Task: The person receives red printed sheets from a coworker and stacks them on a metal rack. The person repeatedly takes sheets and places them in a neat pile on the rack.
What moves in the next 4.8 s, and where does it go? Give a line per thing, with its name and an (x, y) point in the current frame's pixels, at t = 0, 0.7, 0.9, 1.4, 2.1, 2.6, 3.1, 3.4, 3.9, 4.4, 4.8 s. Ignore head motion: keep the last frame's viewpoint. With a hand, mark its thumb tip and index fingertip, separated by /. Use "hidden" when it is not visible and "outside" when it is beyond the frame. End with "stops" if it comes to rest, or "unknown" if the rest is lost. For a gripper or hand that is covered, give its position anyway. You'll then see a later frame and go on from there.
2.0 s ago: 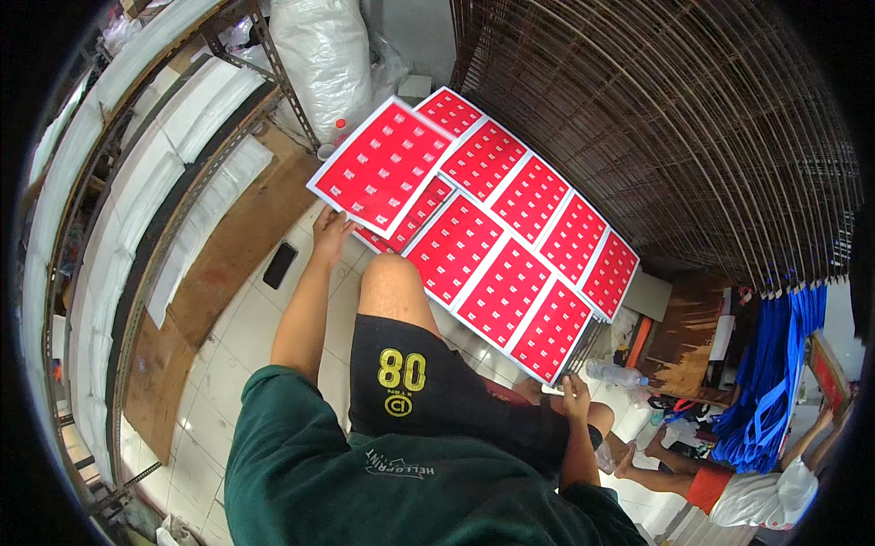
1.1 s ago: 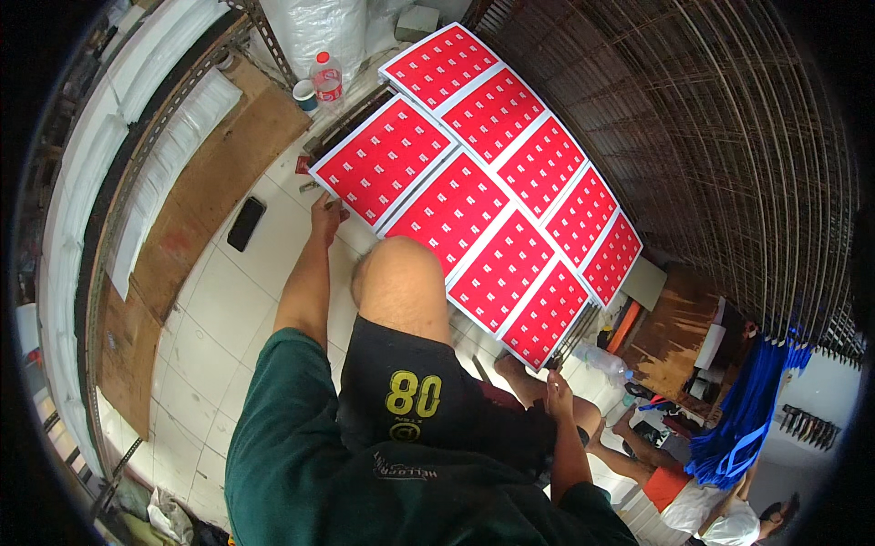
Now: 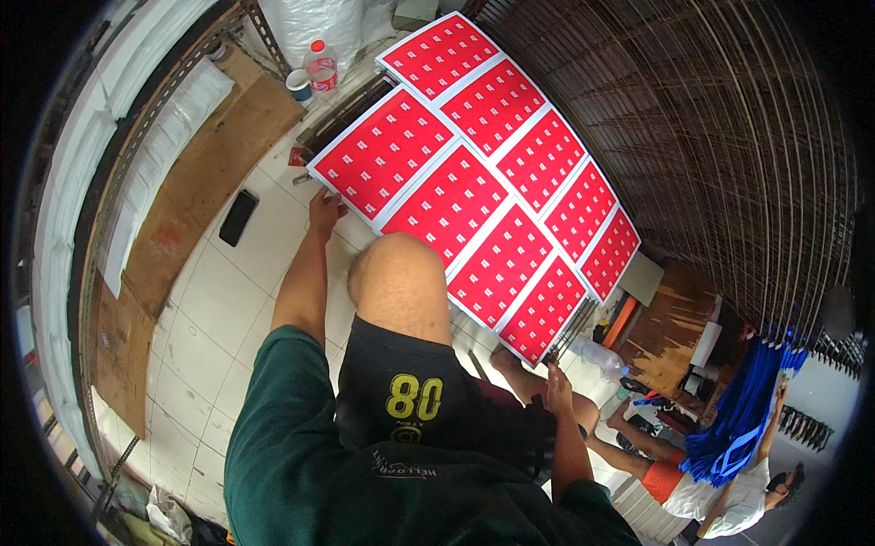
metal wire rack shelf: hidden (703, 149) (705, 144) (606, 219) (502, 194) (526, 207) stops
red printed sheet with white border: hidden hidden hidden hidden hidden hidden (757, 461) (744, 449) (753, 458) (753, 440) (652, 355)
left hand: (339, 193)/(337, 183) (693, 160)/(672, 141) (750, 131)/(727, 121) (567, 232)/(557, 222) (431, 243)/(433, 252) (526, 286)/(514, 275) (471, 366)/(479, 342) (467, 363)/(472, 340) (467, 361)/(471, 336) (484, 401)/(492, 372) (465, 396)/(471, 361)
right hand: (554, 370)/(550, 366) (599, 402)/(600, 401) (600, 406)/(599, 403) (603, 407)/(598, 405) (641, 448)/(642, 441) (706, 509)/(708, 502) (720, 500)/(717, 485) (725, 499)/(724, 478) (738, 486)/(742, 485) (714, 502)/(727, 491) (647, 421)/(651, 403)

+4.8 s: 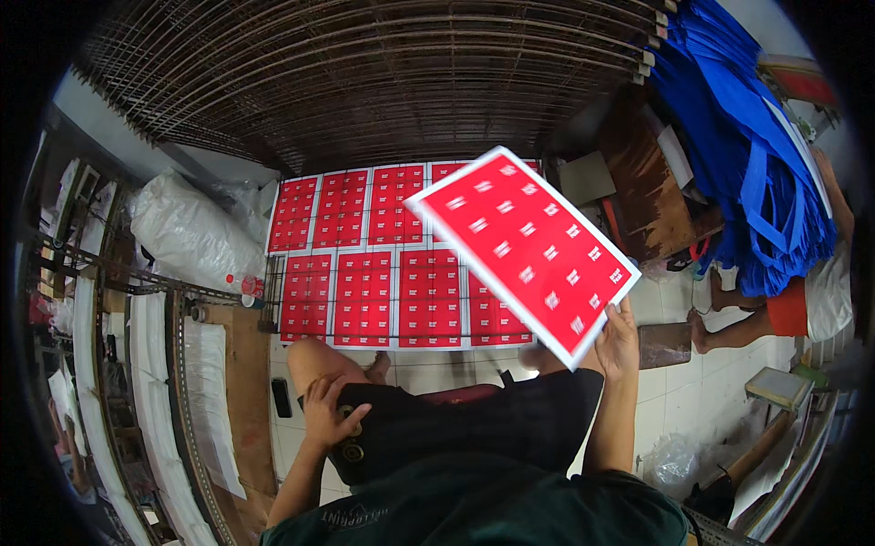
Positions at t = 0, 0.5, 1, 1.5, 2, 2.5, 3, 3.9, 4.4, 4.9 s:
red printed sheet with white border: (526, 250) (539, 197) (525, 193) (521, 195) (521, 198) (520, 201) (518, 202) (520, 200) (518, 199) (522, 193)
left hand: (369, 408)/(353, 382) (350, 397)/(333, 379) (352, 391)/(337, 374) (355, 389)/(338, 373) (354, 389)/(338, 373) (352, 389)/(338, 373) stops
right hand: (612, 303)/(614, 279) (557, 231)/(570, 226) (540, 228)/(552, 226) (536, 231)/(549, 237) (533, 240)/(544, 240) (549, 245)/(539, 240) (536, 244)/(543, 246) (543, 240)/(542, 245) (543, 244)/(545, 247) (549, 270)/(549, 269)

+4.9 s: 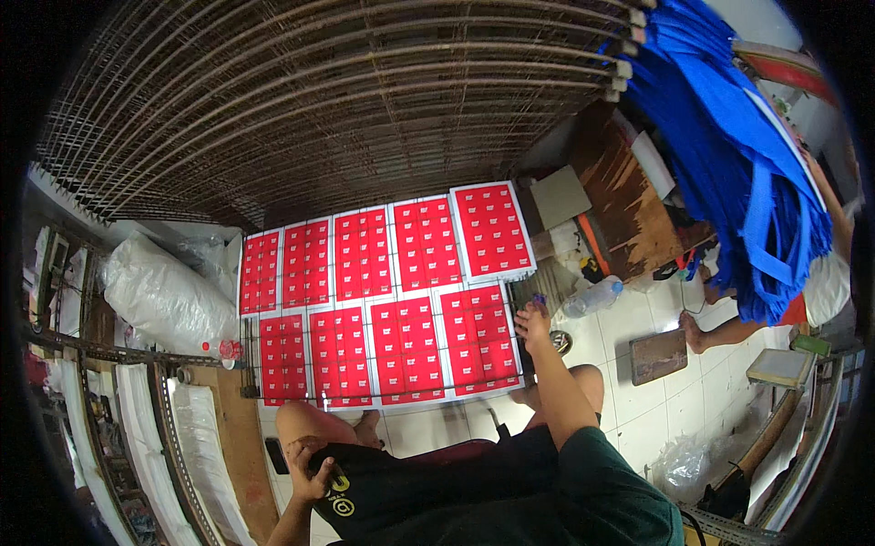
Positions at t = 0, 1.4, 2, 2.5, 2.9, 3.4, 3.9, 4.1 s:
red printed sheet with white border: hidden (829, 165) (797, 165) hidden (803, 214) (637, 279) (372, 324) (386, 283)
left hand: (333, 461)/(323, 448) (424, 442)/(413, 420) (428, 442)/(413, 422) (436, 442)/(424, 417) (545, 470)/(541, 400) (488, 452)/(458, 403) (367, 397)/(345, 384) (382, 337)/(361, 329)
right hand: (528, 306)/(529, 304) (839, 248)/(820, 242) (838, 205)/(830, 195) unknown

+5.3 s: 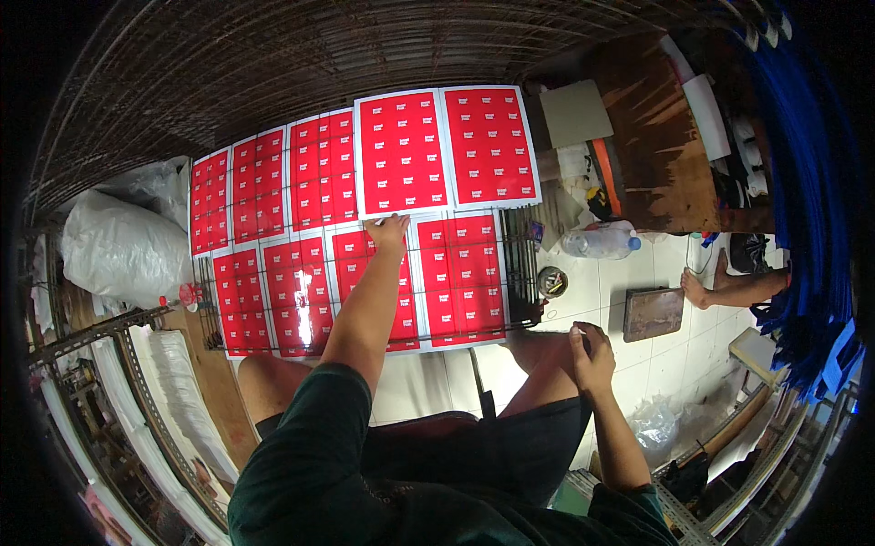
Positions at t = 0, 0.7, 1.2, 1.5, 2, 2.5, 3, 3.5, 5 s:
left hand: (397, 214)/(381, 210) (397, 215)/(383, 212) (398, 216)/(381, 214) (399, 217)/(381, 216) (413, 276)/(401, 270) (380, 407)/(357, 369) (360, 439)/(361, 416) (404, 399)/(400, 370) (411, 397)/(398, 356)

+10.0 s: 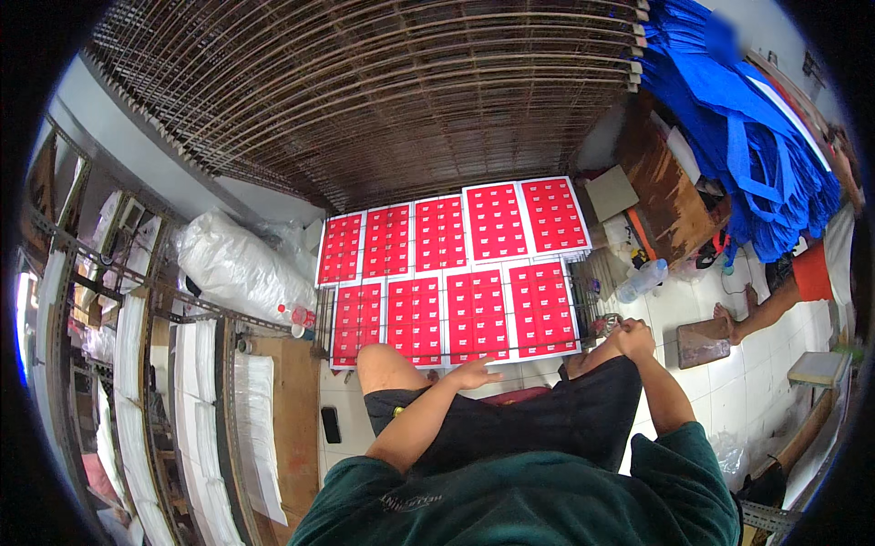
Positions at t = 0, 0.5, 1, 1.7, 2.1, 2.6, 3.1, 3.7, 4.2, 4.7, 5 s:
left hand: (504, 377)/(492, 358) (501, 378)/(488, 359) (498, 376)/(487, 357) (500, 377)/(491, 357) (500, 375)/(491, 356) (500, 376)/(491, 356) (502, 375)/(491, 356) (501, 372)/(491, 353) (498, 369)/(487, 352) (493, 369)/(482, 353) (487, 371)/(476, 356)

